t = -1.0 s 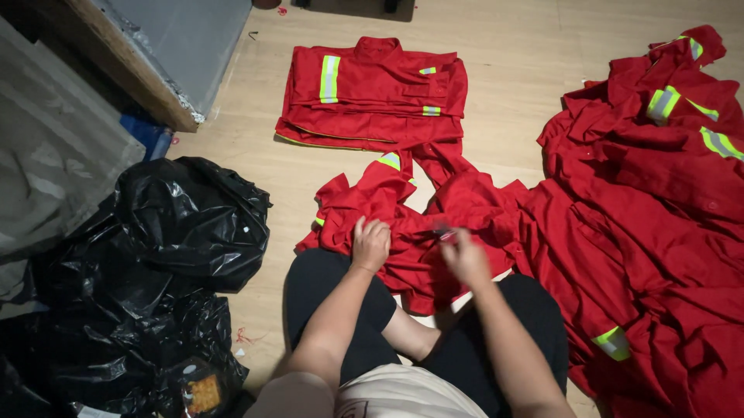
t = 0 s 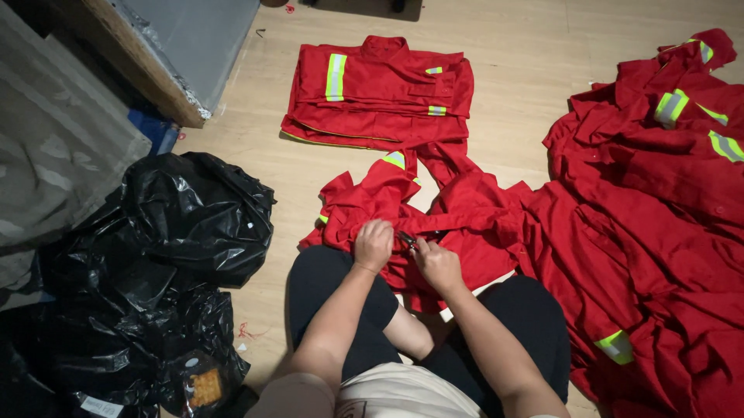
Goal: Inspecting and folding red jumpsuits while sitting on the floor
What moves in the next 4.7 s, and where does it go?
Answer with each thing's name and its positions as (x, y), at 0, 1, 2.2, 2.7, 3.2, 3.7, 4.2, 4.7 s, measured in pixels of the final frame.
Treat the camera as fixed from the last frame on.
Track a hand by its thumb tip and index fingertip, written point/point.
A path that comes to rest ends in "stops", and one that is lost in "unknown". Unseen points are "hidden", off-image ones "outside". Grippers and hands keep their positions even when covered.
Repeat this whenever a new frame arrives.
red work garment with reflective stripes: (421, 229) (421, 227) (422, 228) (418, 228) (422, 225) (422, 224) (424, 226) (439, 225)
small dark thread snips: (408, 240) (405, 242) (425, 245) (456, 234) (494, 225) (454, 239) (491, 213) (563, 229)
left hand: (393, 229)/(392, 230) (393, 233)/(393, 236) (376, 225)/(377, 220) (386, 229)/(386, 221) (415, 260)/(408, 239) (433, 279)/(447, 271) (384, 225)/(386, 226) (309, 216)/(316, 218)
right hand: (414, 252)/(419, 239) (409, 253)/(414, 241) (410, 247)/(419, 242) (445, 228)/(449, 230) (471, 225)/(481, 226) (432, 243)/(448, 239) (481, 229)/(492, 234) (543, 233)/(551, 241)

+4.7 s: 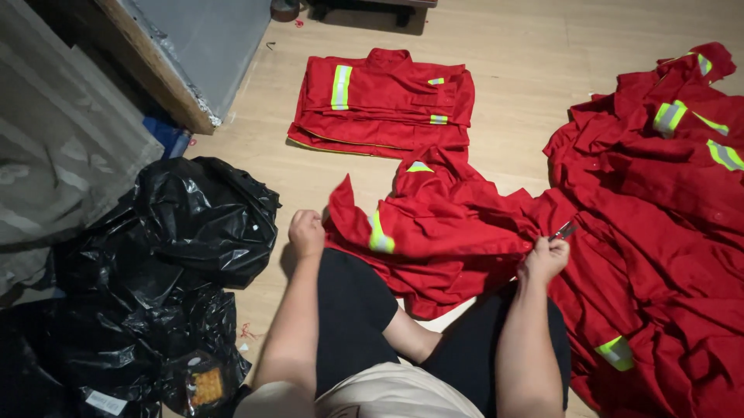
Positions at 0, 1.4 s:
left hand: (313, 217)/(319, 219) (342, 218)/(335, 205)

